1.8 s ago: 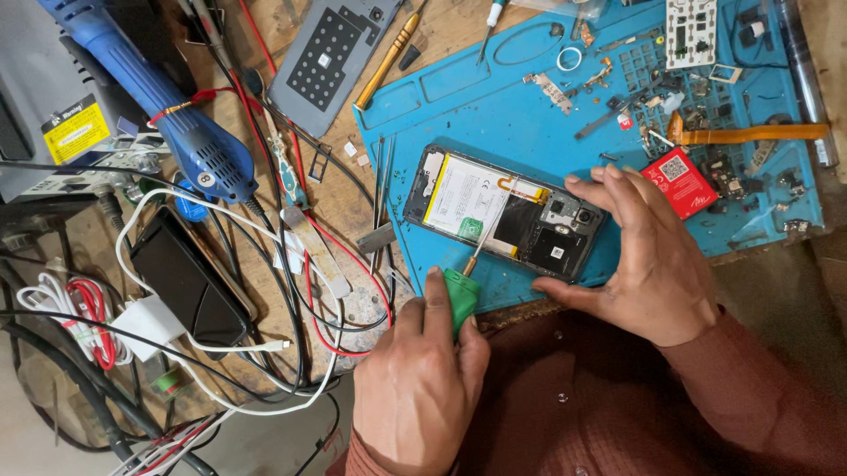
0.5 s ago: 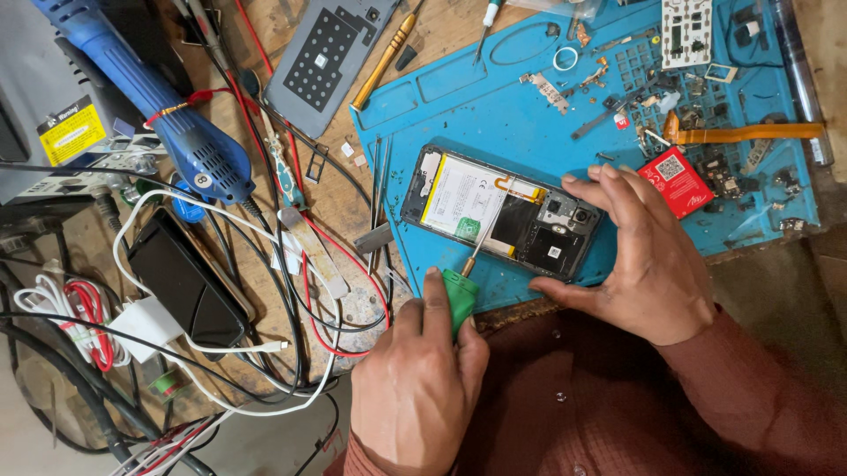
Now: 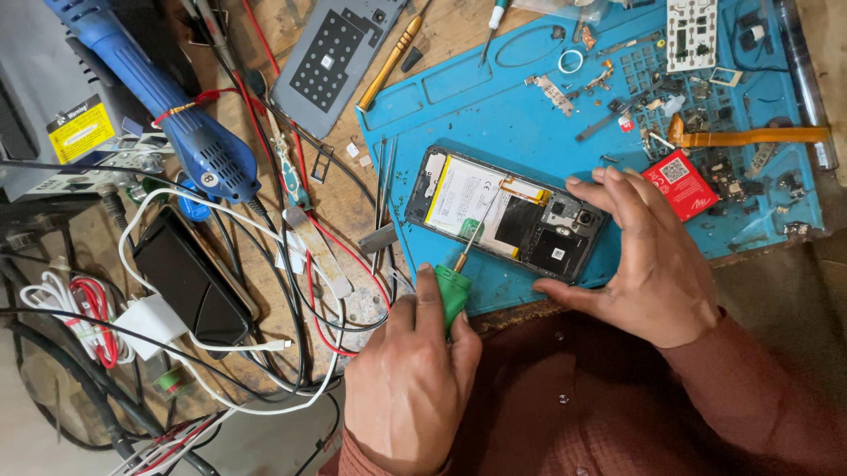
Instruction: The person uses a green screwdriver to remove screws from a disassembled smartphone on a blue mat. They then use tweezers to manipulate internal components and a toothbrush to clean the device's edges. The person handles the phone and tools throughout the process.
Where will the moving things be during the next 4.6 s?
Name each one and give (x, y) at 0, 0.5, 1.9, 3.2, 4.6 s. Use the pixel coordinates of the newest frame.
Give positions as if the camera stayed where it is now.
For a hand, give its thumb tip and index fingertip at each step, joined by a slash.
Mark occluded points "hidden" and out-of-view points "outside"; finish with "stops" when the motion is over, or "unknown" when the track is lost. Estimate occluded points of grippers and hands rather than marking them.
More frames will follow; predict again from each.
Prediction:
green-handled screwdriver: (451, 287) (433, 279) (409, 271) (401, 270) (407, 272)
left hand: (463, 318)/(420, 267) (445, 310)/(401, 260) (420, 303)/(380, 251) (413, 301)/(368, 251) (420, 297)/(375, 255)

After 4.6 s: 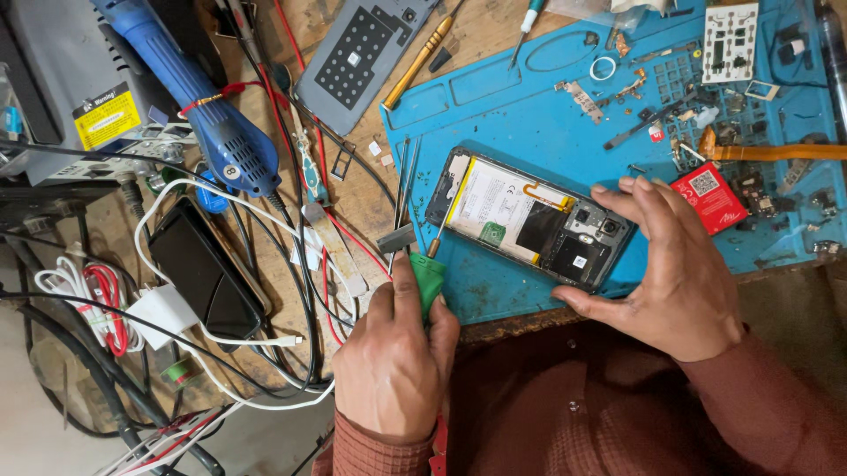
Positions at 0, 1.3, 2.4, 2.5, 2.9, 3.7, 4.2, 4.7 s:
green-handled screwdriver: (426, 274) (434, 276) (446, 281) (448, 280) (439, 274) (431, 273) (458, 302) (532, 344)
left hand: (437, 300)/(395, 255) (446, 301)/(403, 254) (458, 311)/(418, 260) (459, 311)/(418, 262) (447, 303)/(405, 254) (441, 301)/(400, 253) (464, 327)/(424, 274) (535, 375)/(512, 310)
right hand: (563, 294)/(636, 183) (564, 292)/(636, 184) (565, 292)/(639, 181) (564, 291)/(641, 179) (563, 293)/(638, 179) (565, 292)/(636, 181) (572, 308)/(640, 189) (606, 240)/(582, 221)

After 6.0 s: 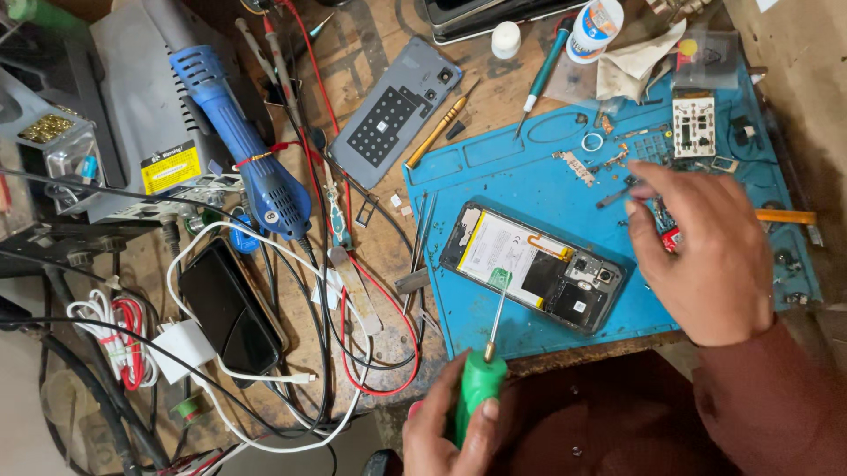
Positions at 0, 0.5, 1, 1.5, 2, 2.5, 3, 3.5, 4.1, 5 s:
green-handled screwdriver: (483, 377) (442, 318) (433, 308) (427, 302) stops
left hand: (488, 402)/(463, 350) (447, 339)/(418, 301) (438, 327)/(409, 295) (431, 324)/(406, 288) (438, 330)/(413, 292) stops
right hand: (633, 209)/(637, 173) (561, 334)/(598, 239) (562, 334)/(613, 240) (561, 332)/(614, 239) (561, 331)/(613, 235) (562, 331)/(614, 236) stops

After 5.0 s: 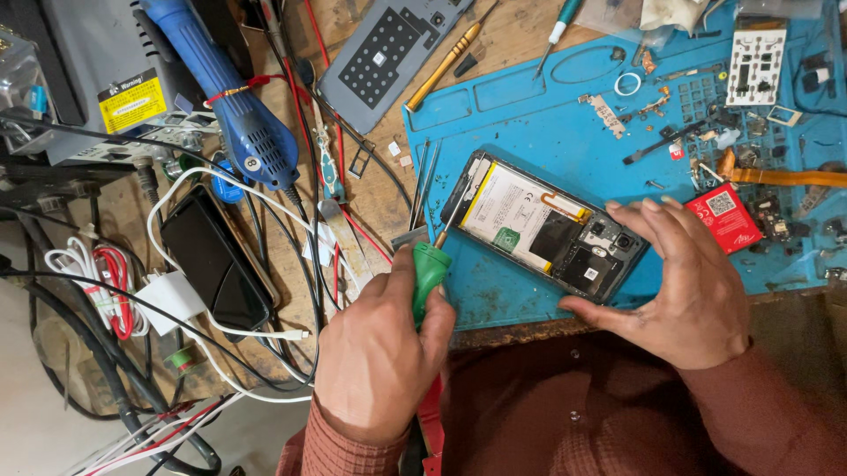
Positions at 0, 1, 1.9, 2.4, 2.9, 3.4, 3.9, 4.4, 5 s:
green-handled screwdriver: (430, 264) (430, 262) (425, 261) (428, 263) (431, 262) (429, 265) (433, 266) (436, 266) (431, 326)
left hand: (436, 292)/(405, 249) (439, 289)/(404, 247) (435, 288)/(400, 244) (440, 290)/(399, 246) (439, 289)/(401, 243) (440, 293)/(399, 243) (442, 291)/(402, 250) (445, 292)/(407, 250) (427, 348)/(432, 308)

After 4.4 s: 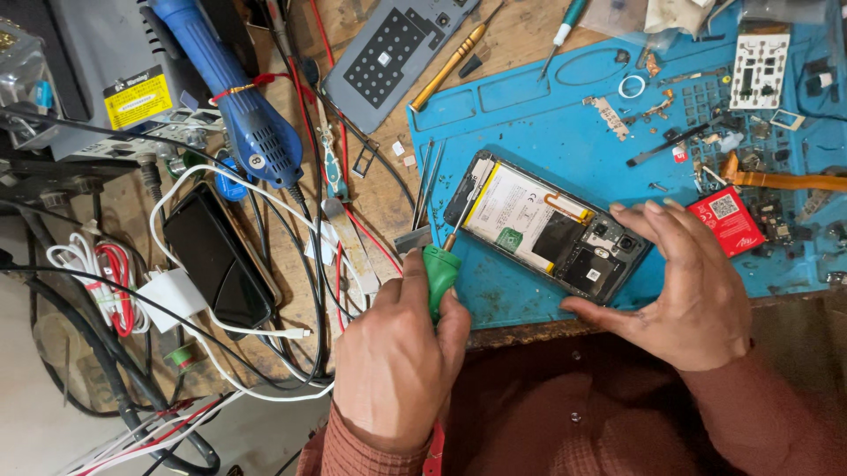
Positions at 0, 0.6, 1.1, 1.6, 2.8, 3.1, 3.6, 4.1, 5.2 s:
green-handled screwdriver: (441, 267) (433, 327) (473, 328) (473, 286) (471, 289) (478, 285) (475, 285) (473, 290) (492, 286)
opened smartphone with exposed battery: (548, 227) (544, 229) (535, 229) (527, 239) (506, 242) stops
left hand: (449, 292)/(412, 250) (430, 349)/(434, 309) (475, 351)/(477, 312) (481, 306)/(474, 271) (468, 312)/(448, 276) (475, 310)/(455, 273) (474, 304)/(455, 270) (470, 309)/(458, 281) (491, 306)/(473, 277)
right hand: (571, 298)/(654, 208) (569, 295)/(640, 212) (542, 321)/(623, 236) (551, 346)/(608, 266) (526, 343)/(558, 221) (525, 340)/(555, 223) (523, 342)/(546, 226) stops

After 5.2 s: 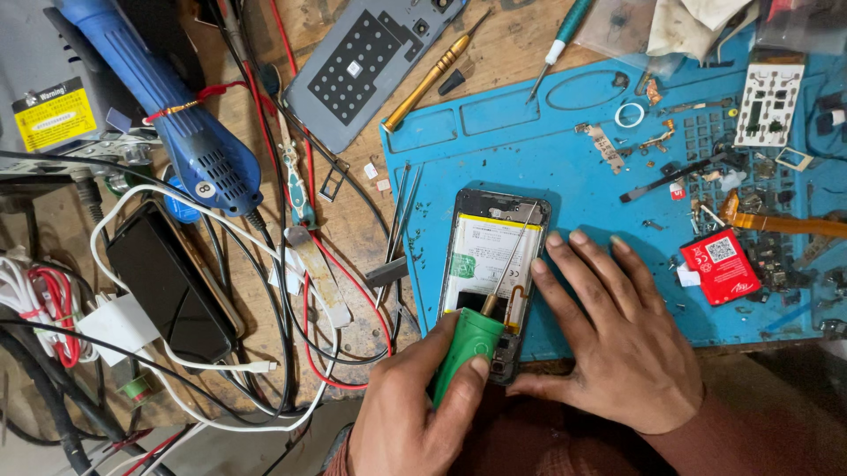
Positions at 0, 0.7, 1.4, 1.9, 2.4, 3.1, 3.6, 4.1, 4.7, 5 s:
left hand: (474, 363)/(455, 319) (474, 364)/(458, 319) (482, 368)/(464, 317) (478, 371)/(458, 320) (478, 366)/(461, 316) (476, 366)/(458, 318) (476, 364)/(459, 315) (469, 364)/(450, 315) (473, 367)/(457, 320) (458, 366)/(440, 318)

